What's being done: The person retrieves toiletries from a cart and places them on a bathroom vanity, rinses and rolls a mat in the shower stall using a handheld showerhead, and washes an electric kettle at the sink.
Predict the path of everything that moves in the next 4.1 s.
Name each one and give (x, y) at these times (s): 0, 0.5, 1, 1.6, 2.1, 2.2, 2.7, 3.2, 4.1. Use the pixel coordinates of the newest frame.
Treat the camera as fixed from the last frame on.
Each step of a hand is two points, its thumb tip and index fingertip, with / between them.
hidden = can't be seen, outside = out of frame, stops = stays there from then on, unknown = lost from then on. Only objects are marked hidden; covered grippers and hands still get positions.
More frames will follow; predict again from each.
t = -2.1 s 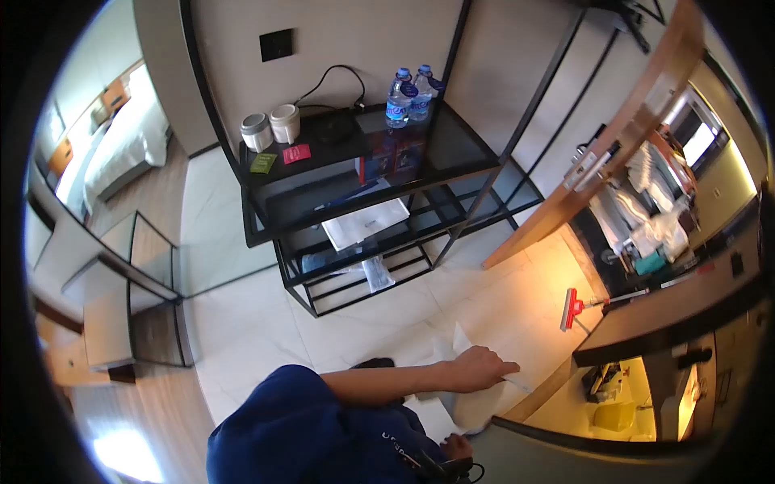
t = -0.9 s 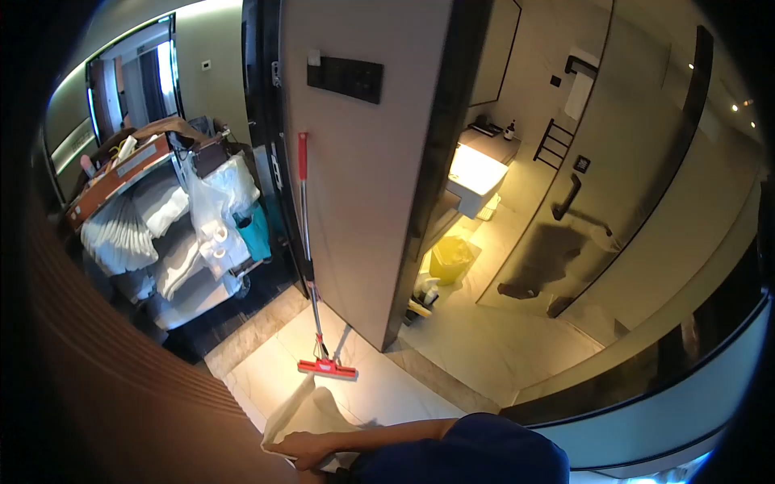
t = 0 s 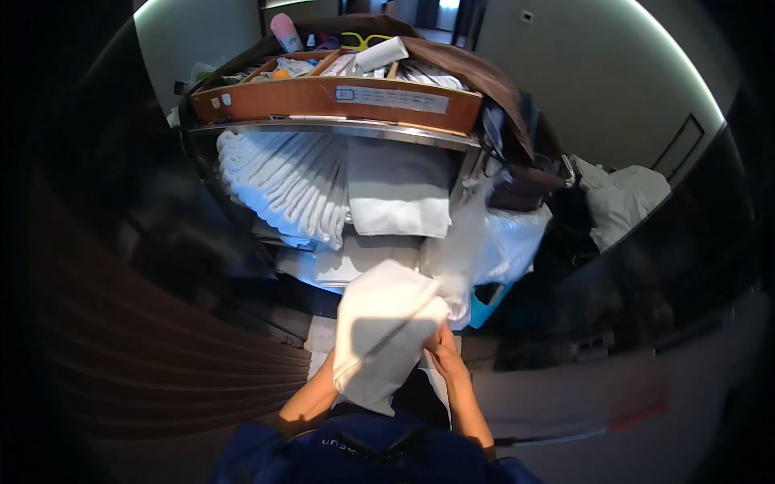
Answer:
white folded towel: (385, 333) (331, 279) hidden hidden hidden hidden hidden hidden hidden
brown fabric cart cover: (478, 75) (478, 75) (478, 75) (436, 54) (460, 82) (456, 70) stops
white toothbrush packet: hidden hidden hidden (421, 77) (429, 74) (413, 62) (355, 67) (326, 61) (398, 58)
blue comb packet: hidden hidden hidden hidden hidden hidden hidden (417, 96) (385, 101)
left hand: (356, 306)/(385, 303) (312, 262)/(314, 258) (304, 267)/(301, 267) (324, 129)/(329, 135) (429, 52)/(432, 52) (419, 46)/(421, 49) (345, 60)/(362, 47) (333, 59)/(328, 48) (382, 50)/(398, 55)
right hand: (419, 343)/(432, 311) (361, 305)/(359, 282) (384, 145)/(375, 147) (439, 61)/(433, 50) (451, 38)/(450, 39) (434, 53)/(430, 53) (415, 77)/(412, 71) (423, 93)/(407, 88) (390, 67)/(381, 55)

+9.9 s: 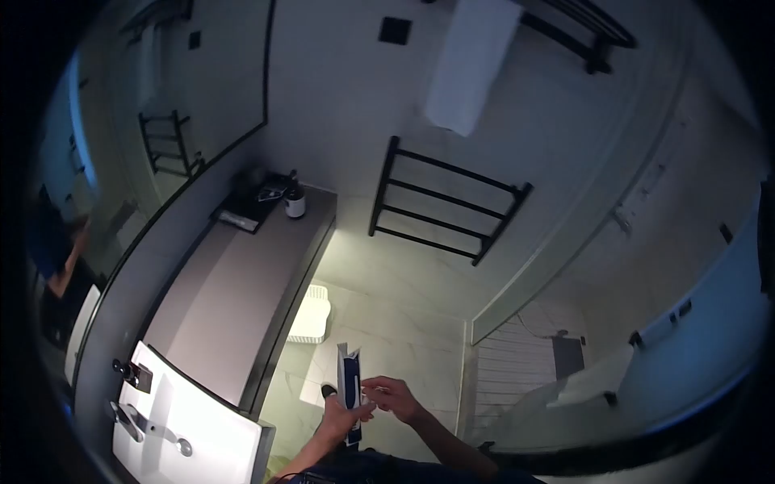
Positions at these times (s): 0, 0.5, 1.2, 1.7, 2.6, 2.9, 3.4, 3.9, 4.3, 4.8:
white toothbrush packet: (343, 378) (287, 281) (238, 215) (245, 218) (238, 220) (238, 220) (238, 220) hidden hidden hidden
blue comb packet: (352, 390) (285, 262) (248, 186) (251, 189) (245, 177) (252, 182) (256, 184) hidden hidden hidden
small toothpaste tubes: (367, 397) (349, 257) (285, 182) (286, 182) (286, 182) (286, 182) (286, 182) hidden hidden hidden
dark pump bottle with white and blue label: (294, 201) (294, 201) (294, 201) (294, 201) (294, 201) (294, 201) (329, 216) (481, 298) (579, 316) (632, 212)
left hand: (372, 405)/(368, 401) (296, 271)/(299, 273) (254, 193)/(252, 195) (244, 199)/(243, 201) (253, 185)/(248, 187) (258, 201)/(251, 190) (290, 244)/(288, 239) (400, 261)/(400, 260) (540, 264)/(541, 255) (574, 258)/(568, 251)
right hand: (372, 391)/(366, 384) (343, 242)/(343, 243) (277, 174)/(279, 170) (259, 201)/(253, 199) (251, 178)/(246, 179) (301, 181)/(292, 174) (329, 208)/(330, 200) (483, 289)/(491, 283) (587, 306)/(592, 306) (641, 210)/(642, 210)

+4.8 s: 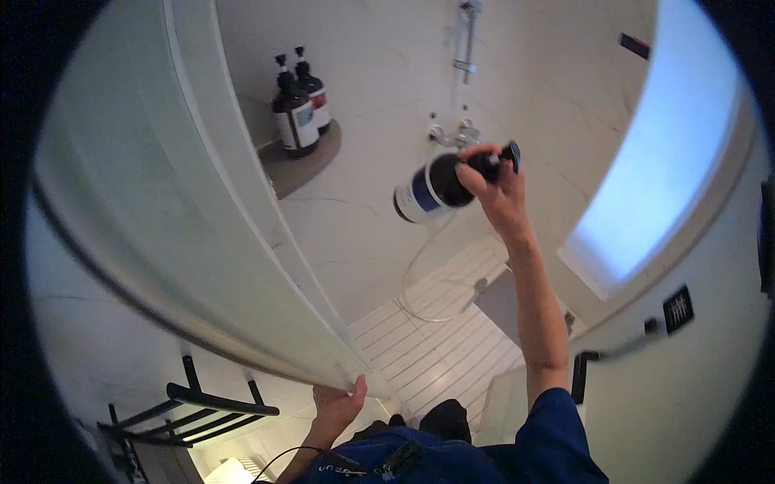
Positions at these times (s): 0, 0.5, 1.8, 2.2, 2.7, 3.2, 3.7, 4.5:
dark pump bottle with white and blue label: (438, 185) (272, 140) hidden hidden hidden (319, 121) (319, 121) hidden
chrome handheld showerhead: (479, 287) (479, 287) (479, 287) (477, 287) (552, 287) (538, 177) (485, 151) (574, 306)
left hand: (366, 382)/(349, 368) (357, 381)/(340, 379) (470, 315)/(469, 317) (462, 308)/(462, 310) (462, 205)/(458, 204) (493, 174)/(489, 167) (463, 179)/(463, 179) (529, 309)/(525, 306)
right hand: (462, 171)/(467, 162) (258, 110)/(263, 96) (478, 315)/(481, 321) (467, 301)/(469, 302) (537, 301)/(534, 305) (536, 198)/(535, 203) (508, 167)/(510, 170) (544, 307)/(544, 310)

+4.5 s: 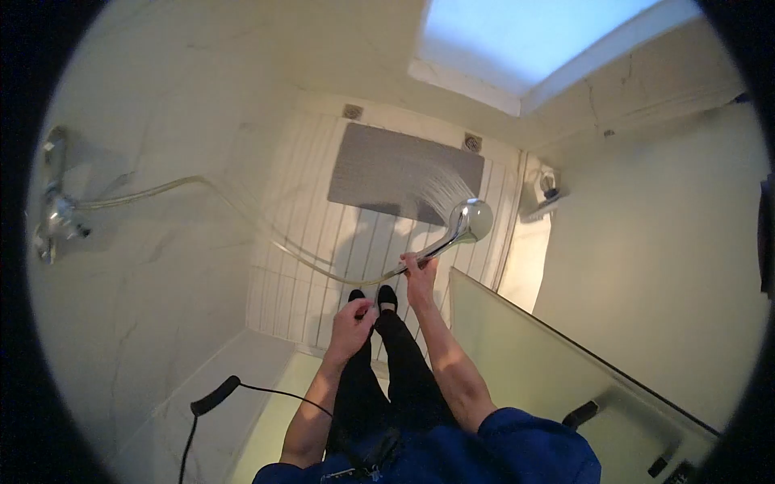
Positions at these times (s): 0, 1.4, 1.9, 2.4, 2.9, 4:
chrome handheld showerhead: (465, 225) (385, 241) (309, 293) (233, 386) (286, 359) (338, 312)
grey rubber shower mat: (406, 173) (346, 196) (336, 213) (390, 194) (352, 249) (349, 262)
left hand: (375, 310)/(368, 297) (384, 264)/(378, 266) (334, 300)/(326, 303) (253, 367)/(260, 378) (305, 352)/(301, 357) (321, 317)/(317, 306)
right hand: (405, 257)/(410, 256) (377, 246)/(377, 241) (375, 237)/(373, 232) (327, 249)/(336, 243) (353, 331)/(346, 327) (345, 327)/(345, 322)

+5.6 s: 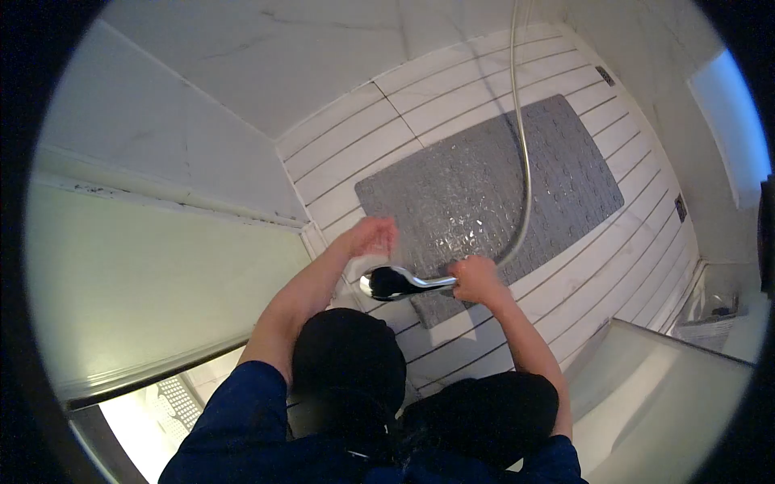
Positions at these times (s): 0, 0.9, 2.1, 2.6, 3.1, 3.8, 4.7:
chrome handheld showerhead: (394, 283) (455, 252) (589, 302) (665, 325) (671, 321) (507, 406) (674, 309)
left hand: (395, 223)/(400, 229) (480, 198)/(494, 197) (550, 298)/(548, 293) (499, 272)/(501, 261) (505, 287)/(503, 279) (479, 277)/(483, 271) (511, 290)/(529, 285)
right hand: (460, 284)/(458, 278) (525, 287)/(523, 277) (555, 302)/(545, 292) (643, 318)/(638, 313) (636, 326)/(634, 320) (499, 382)/(498, 375) (652, 301)/(650, 301)

